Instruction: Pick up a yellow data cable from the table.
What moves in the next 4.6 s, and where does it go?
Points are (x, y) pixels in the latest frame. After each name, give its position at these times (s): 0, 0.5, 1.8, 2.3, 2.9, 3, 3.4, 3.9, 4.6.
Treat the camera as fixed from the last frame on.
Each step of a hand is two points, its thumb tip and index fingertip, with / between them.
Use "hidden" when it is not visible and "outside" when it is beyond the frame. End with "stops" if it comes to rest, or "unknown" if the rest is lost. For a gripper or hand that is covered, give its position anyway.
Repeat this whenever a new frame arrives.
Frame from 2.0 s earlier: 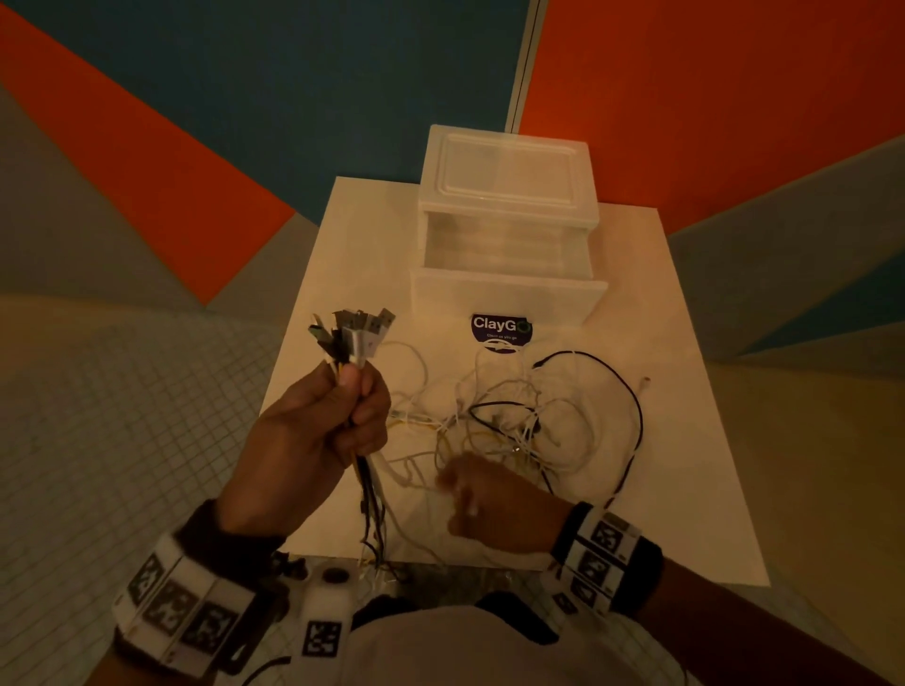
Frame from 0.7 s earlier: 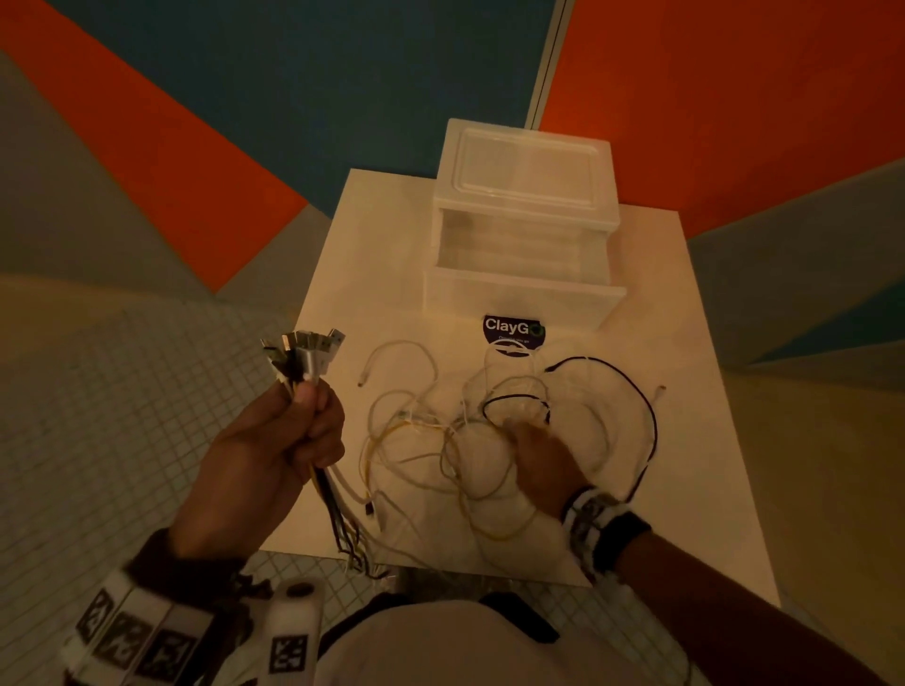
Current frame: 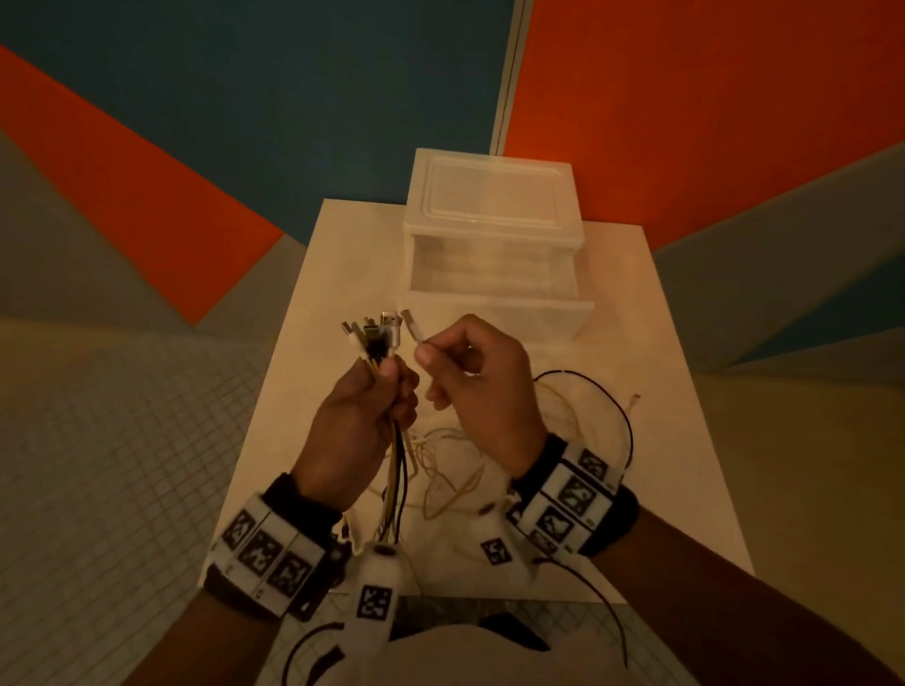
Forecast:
bundle of data cables: (396, 446) (398, 451) (349, 444) (385, 454) (301, 430) (308, 437) (410, 456) (400, 444) (293, 448)
pale yellow braided cable: (419, 339) (399, 371) (430, 391) (434, 410) (365, 372) (363, 381) (461, 410) (446, 379) (334, 374)
left hand: (395, 362)/(408, 373) (392, 372)/(407, 372) (344, 360)/(358, 375) (405, 372)/(389, 383) (255, 336)/(263, 344) (280, 344)/(287, 355) (423, 376)/(440, 381) (396, 372)/(402, 375) (241, 349)/(260, 351)
right hand: (425, 349)/(431, 356) (418, 371)/(430, 344) (464, 375)/(462, 382) (445, 413)/(445, 412) (527, 427)/(518, 424) (518, 413)/(507, 416) (475, 400)/(476, 411) (468, 434)/(469, 429) (538, 404)/(530, 400)

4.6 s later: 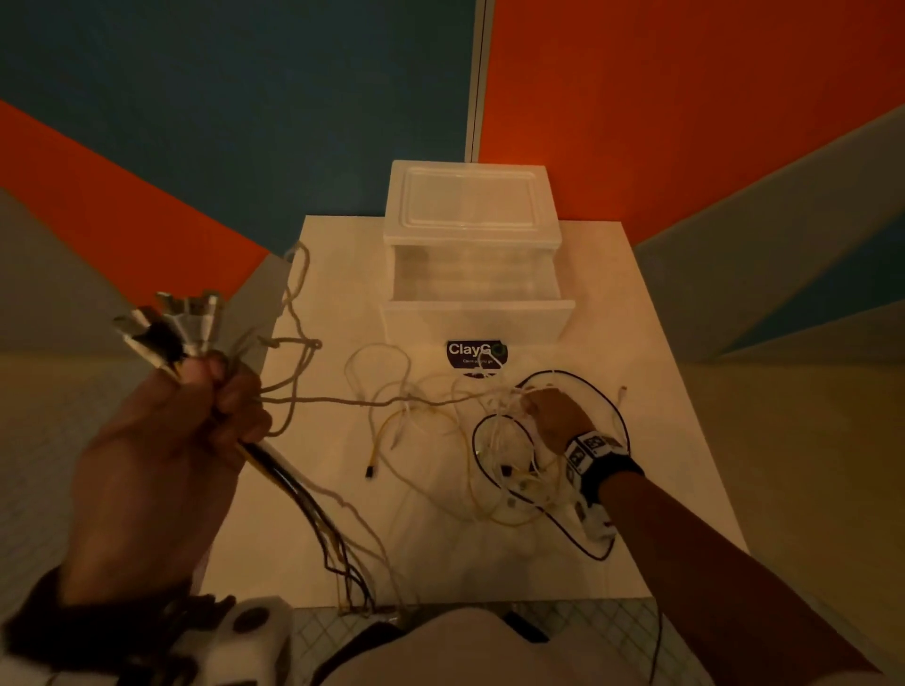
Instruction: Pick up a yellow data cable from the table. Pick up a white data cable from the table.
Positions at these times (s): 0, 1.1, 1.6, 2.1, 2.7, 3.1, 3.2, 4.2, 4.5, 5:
bundle of data cables: (269, 464) (371, 471) (296, 478) (318, 496) (342, 508) (297, 506) (303, 501) (370, 458) stops
pale yellow braided cable: (300, 389) (410, 391) (328, 422) (356, 524) (345, 521) (337, 519) (339, 517) hidden hidden hidden
white data cable: hidden hidden (384, 402) (384, 402) (384, 402) (370, 392) (374, 391) (271, 331) (293, 366) (337, 415)
left hand: (211, 370)/(230, 372) (360, 394)/(370, 405) (298, 385)/(317, 376) (313, 408)/(317, 428) (316, 419)/(326, 438) (298, 425)/(299, 446) (303, 420)/(308, 440) (353, 377)/(381, 384) (375, 390)/(398, 400) (348, 374)/(381, 400)
right hand: (525, 405)/(518, 401) (457, 431)/(448, 416) unknown

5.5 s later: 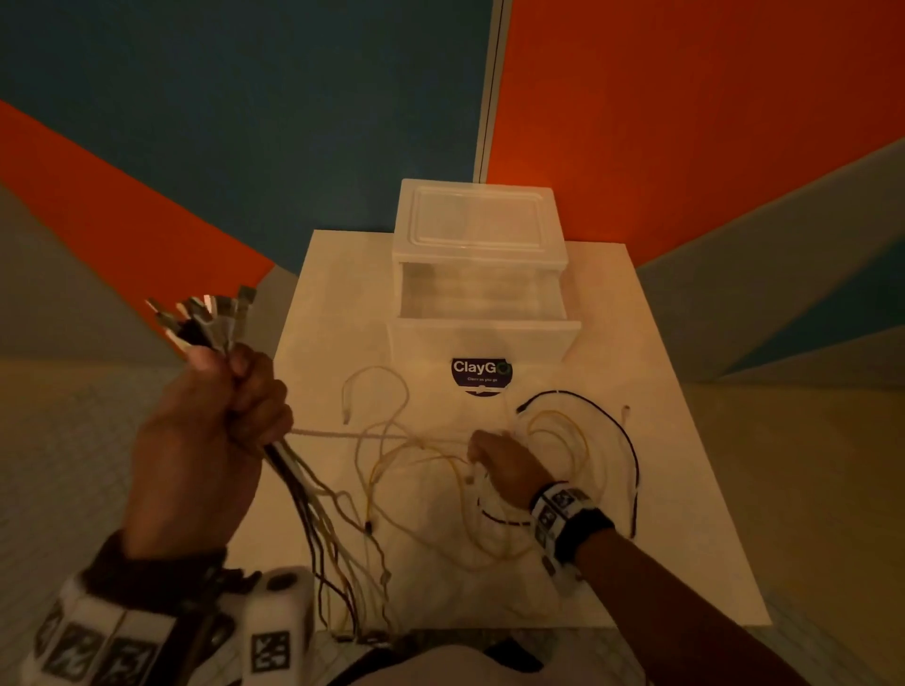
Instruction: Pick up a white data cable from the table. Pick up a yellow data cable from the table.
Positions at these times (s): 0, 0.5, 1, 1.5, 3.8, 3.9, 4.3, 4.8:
bundle of data cables: (287, 467) (382, 466) (305, 465) (395, 479) (324, 518) (350, 528) (323, 532) (323, 512)
white data cable: (375, 436) (406, 402) (365, 395) (429, 426) (366, 549) hidden hidden hidden
left hand: (224, 350)/(245, 375) (353, 367)/(380, 391) (233, 362)/(265, 389) (374, 390)/(405, 408) (314, 409)/(325, 447) (345, 422)/(351, 459) (309, 430)/(330, 470) (299, 412)/(317, 444)
right hand: (484, 459)/(475, 465) (425, 436)/(422, 441) (500, 426)/(487, 427) (437, 422)/(440, 435) unknown

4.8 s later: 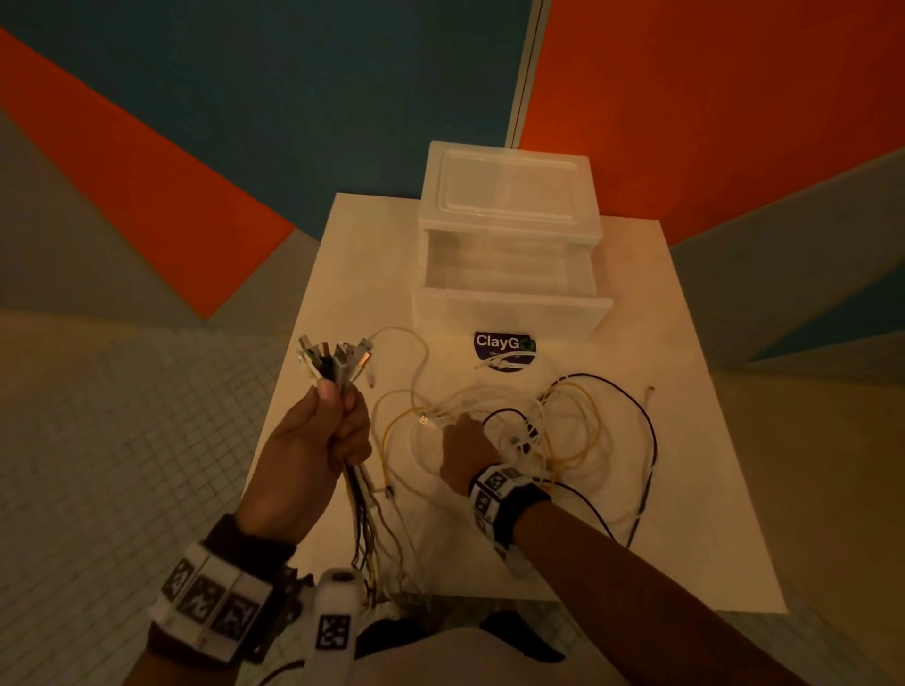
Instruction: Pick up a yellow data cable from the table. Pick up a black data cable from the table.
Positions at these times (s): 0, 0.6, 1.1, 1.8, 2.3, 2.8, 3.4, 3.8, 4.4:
bundle of data cables: (355, 478) (382, 449) (394, 453) (361, 456) (355, 412) (396, 432) (311, 410) (312, 418) (367, 446)
off-white data cable: (438, 424) (413, 371) (397, 360) (429, 395) (420, 382) (434, 363) (378, 394) (346, 359) hidden
left hand: (333, 377)/(349, 410) (367, 366)/(390, 379) (373, 374)/(406, 367) (357, 352)/(367, 380) (331, 317)/(331, 341) (391, 339)/(414, 360) (264, 310)/(284, 325) (289, 319)/(316, 352) (365, 348)/(369, 383)
right hand: (445, 465)/(451, 435) (412, 371)/(421, 358) (394, 387)/(382, 376) (474, 381)/(471, 404) (481, 435)/(476, 447) (438, 376)/(438, 397) (532, 402)/(526, 425) unknown

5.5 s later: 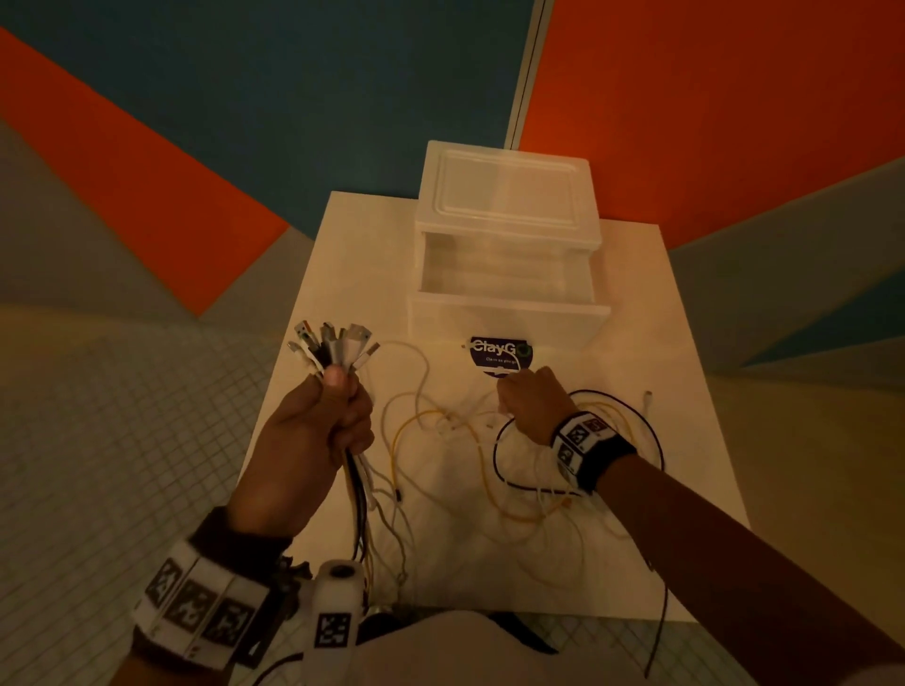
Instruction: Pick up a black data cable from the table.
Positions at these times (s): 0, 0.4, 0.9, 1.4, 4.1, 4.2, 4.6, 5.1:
bundle of data cables: (353, 470) (397, 449) (411, 467) (387, 449) (387, 467) (405, 484) (397, 497) (361, 489)
thin white data cable: (515, 368) (469, 336) (426, 372) (431, 411) (437, 458) hidden hidden hidden
left hand: (338, 365)/(352, 399) (386, 364)/(399, 378) (401, 378)/(434, 394) (356, 359)/(378, 374) (376, 355)/(385, 393) (404, 372)/(411, 410) (397, 380)/(409, 422) (342, 364)/(357, 407)
right hand: (511, 402)/(504, 397) (473, 363)/(474, 366) (421, 396)/(420, 407) (447, 425)/(450, 443) unknown

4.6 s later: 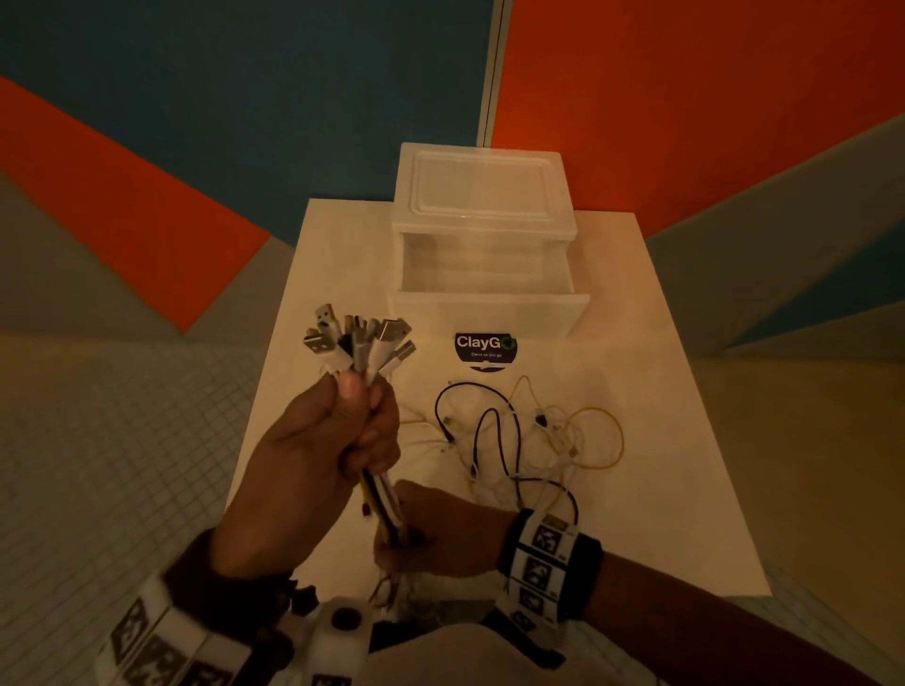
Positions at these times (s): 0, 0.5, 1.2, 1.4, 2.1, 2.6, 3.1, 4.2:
bundle of data cables: (379, 489) (346, 485) (326, 523) (343, 521) (345, 511) (374, 463) (421, 452) (355, 430)
black data cable: (505, 453) (505, 453) (505, 453) (505, 453) (494, 395) (489, 410) (434, 383) (461, 432)
left hand: (364, 371)/(380, 412) (307, 357)/(327, 399) (290, 394)/(310, 438) (318, 395)/(332, 438) (328, 394)/(341, 431) (356, 359)/(376, 386) (390, 341)/(442, 370) (303, 307)/(325, 342)
right hand: (376, 553)/(392, 549) (467, 617)/(457, 596) (563, 444)/(568, 446) (548, 408)/(574, 408) (503, 409)/(510, 384) (542, 281)/(509, 288) (444, 396)/(415, 390) (491, 438)/(489, 461)

